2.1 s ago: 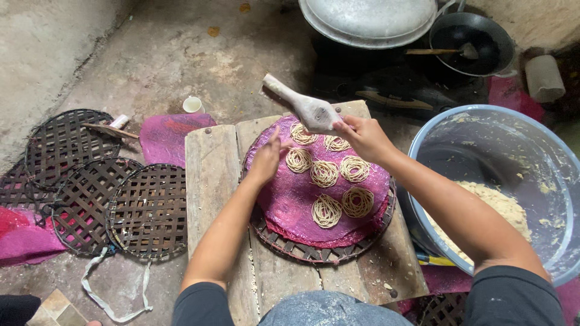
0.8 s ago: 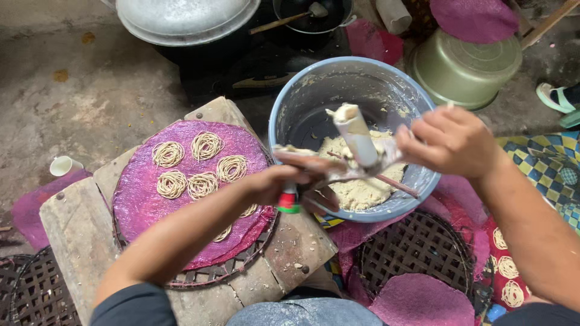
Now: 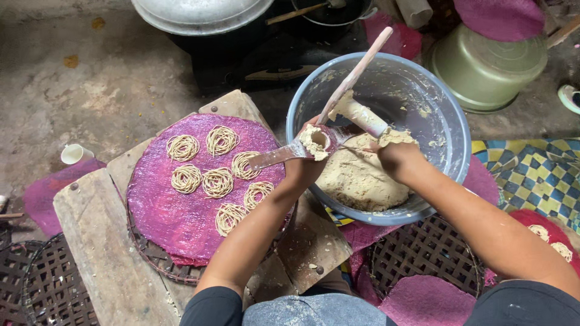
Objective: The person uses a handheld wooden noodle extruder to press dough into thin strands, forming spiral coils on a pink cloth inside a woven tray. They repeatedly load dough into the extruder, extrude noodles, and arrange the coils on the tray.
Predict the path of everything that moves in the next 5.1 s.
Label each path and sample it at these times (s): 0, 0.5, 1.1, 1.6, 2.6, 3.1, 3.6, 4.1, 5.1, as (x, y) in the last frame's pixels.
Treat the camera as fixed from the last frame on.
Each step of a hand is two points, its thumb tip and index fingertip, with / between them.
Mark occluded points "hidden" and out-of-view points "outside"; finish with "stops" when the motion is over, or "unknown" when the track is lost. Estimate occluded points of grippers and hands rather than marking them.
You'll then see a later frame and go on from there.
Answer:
wooden noodle extruder: (326, 127) (329, 131) (363, 154) (349, 142) (356, 138) (346, 140) (334, 110) (294, 97) (255, 247)
thin wooden dough stick: (376, 148) (354, 185) (375, 174) (391, 168) (378, 156) (414, 161) (363, 139) (383, 137) (345, 150)
left hand: (331, 140)/(321, 115) (334, 140)/(323, 115) (358, 172)/(351, 145) (347, 161)/(346, 128) (349, 151)/(340, 107) (348, 164)/(346, 125) (341, 136)/(319, 91) (295, 128)/(295, 123) (275, 260)/(276, 241)
right hand: (372, 151)/(391, 164) (364, 188)/(352, 179) (389, 177)/(384, 174) (398, 170)/(399, 168) (382, 163)/(380, 165) (406, 165)/(408, 163) (382, 163)/(376, 151) (393, 152)/(398, 133) (262, 269)/(247, 200)

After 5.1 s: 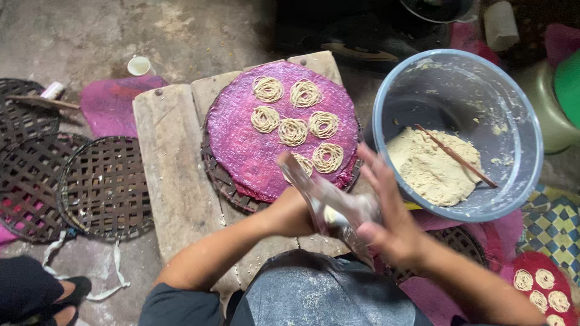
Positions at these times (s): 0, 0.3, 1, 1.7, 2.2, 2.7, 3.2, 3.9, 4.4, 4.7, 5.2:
wooden noodle extruder: (333, 206) (319, 165) (277, 143) (281, 123) (282, 118) (260, 118) (247, 103) (246, 97) (248, 81) (246, 90) (235, 80)
left hand: (335, 226)/(339, 209) (256, 185)/(290, 108) (196, 105)/(209, 106) (198, 91)/(211, 88) (245, 125)/(252, 120) (151, 89)/(186, 74) (154, 83)/(178, 82) (164, 77)/(206, 73) (201, 104)/(222, 102) (152, 75)/(190, 57) (142, 49)/(168, 58)
right hand: (355, 225)/(364, 159) (378, 178)/(344, 198) (308, 146)/(328, 176) (310, 132)/(323, 153) (309, 128)/(314, 146) (293, 114)/(305, 146) (270, 103)/(292, 127) (267, 99)/(279, 118) (273, 89)/(275, 102) (280, 89)/(294, 119) (260, 78)/(268, 98)

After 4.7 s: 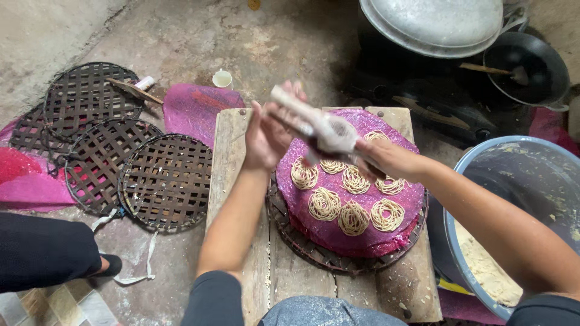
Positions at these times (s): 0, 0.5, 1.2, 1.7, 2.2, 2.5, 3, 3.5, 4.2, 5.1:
wooden noodle extruder: (326, 133) (317, 119) (322, 101) (333, 96) (404, 109) (502, 194) (385, 320) outside stops
round woven bamboo tray: (346, 192) (346, 192) (346, 192) (346, 192) (346, 192) (346, 192) (351, 199) (347, 199) (340, 191) outside
pink cloth with noodle coils: (350, 181) (350, 181) (350, 181) (350, 181) (350, 181) (350, 181) (350, 181) (350, 187) (326, 174) outside
left hand: (252, 105)/(286, 94) (245, 77)/(265, 89) (252, 68)/(273, 75) (296, 92)/(310, 100) (300, 137)/(304, 126) (278, 139)/(277, 129) (270, 188)/(265, 177) (267, 178)/(264, 174) (255, 142)/(258, 140) (344, 232)/(353, 227)
right hand: (360, 140)/(364, 170) (343, 125)/(342, 143) (350, 106)/(356, 123) (356, 107)/(358, 122) (433, 139)/(408, 150) (515, 250)/(475, 235) outside/(421, 313) (405, 247)/(416, 224) (395, 221)/(409, 200) outside

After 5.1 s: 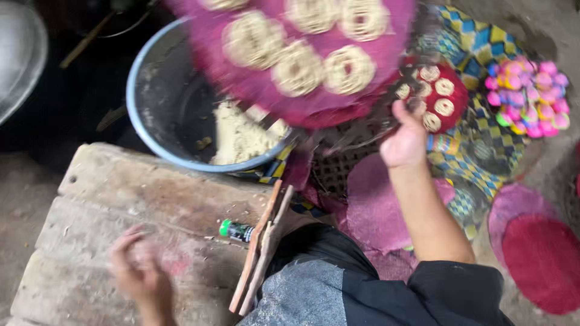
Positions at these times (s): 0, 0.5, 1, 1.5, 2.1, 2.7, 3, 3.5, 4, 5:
wooden noodle extruder: (260, 243) (265, 221) (261, 234) (261, 241) (263, 239) stops
round woven bamboo tray: (317, 50) (465, 101) (393, 77) (457, 129) (522, 212) (522, 223) (525, 230) (530, 241) (498, 244) (501, 223)
pink cloth with noodle coils: (299, 36) (463, 83) (385, 60) (461, 113) (527, 191) (517, 201) (520, 205) (520, 214) (508, 216) (514, 186)
left hand: (149, 248)/(146, 237) (274, 253)/(263, 212) (269, 264)/(254, 225) stops
right hand: (398, 103)/(414, 80) (479, 147)/(509, 148) (410, 111)/(432, 108) (471, 181)/(494, 181) (555, 257)/(559, 260) (570, 267)/(573, 269) outside outside (525, 289)/(524, 295) (548, 262)/(538, 254)

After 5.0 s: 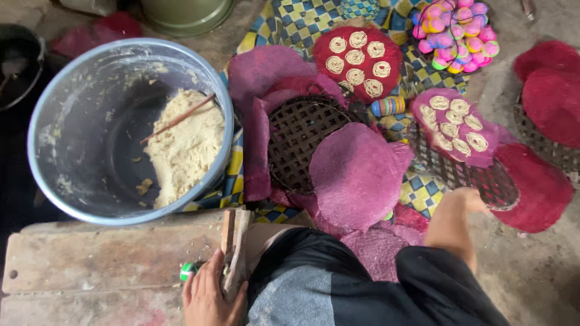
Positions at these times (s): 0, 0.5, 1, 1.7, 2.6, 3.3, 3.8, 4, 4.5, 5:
wooden noodle extruder: (231, 258) (232, 257) outside outside (177, 323) outside outside outside outside (144, 247)
round woven bamboo tray: (460, 163) (492, 172) (365, 226) outside stops
pink cloth with noodle coils: (454, 127) (426, 123) (426, 123) (426, 123) (426, 123) hidden hidden hidden hidden hidden
plain round pink cloth: (356, 176) (356, 176) (356, 176) hidden (350, 174) (49, 195) (86, 308) (89, 314) outside outside
left hand: (243, 286)/(215, 251) (246, 285)/(217, 250) outside outside (217, 292)/(181, 280) outside outside outside (124, 320)/(108, 306) (127, 267)/(112, 242)
right hand: (511, 186)/(502, 181) outside/(573, 175) unknown

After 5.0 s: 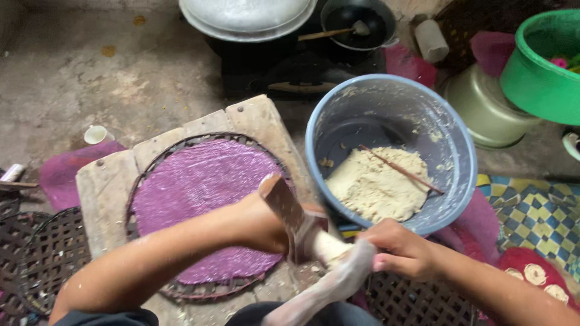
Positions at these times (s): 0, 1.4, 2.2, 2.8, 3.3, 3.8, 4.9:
wooden noodle extruder: (322, 254) (331, 139) (317, 159) (283, 182) (242, 168) (231, 190) (238, 189)
thin wooden dough stick: (401, 169) (401, 169) (387, 161) (363, 169) (287, 190) (284, 175) (267, 207)
left hand: (301, 246)/(320, 228) (347, 167)/(327, 128) (302, 191)/(306, 186) (270, 219)/(275, 211) (250, 201)/(251, 194) (238, 217)/(204, 168) (238, 205)/(220, 168)
right hand: (374, 269)/(367, 261) (353, 167)/(336, 149) (405, 172)/(406, 166) (393, 192)/(378, 180) (307, 205)/(294, 192) (300, 188)/(290, 178) (281, 213)/(258, 197)

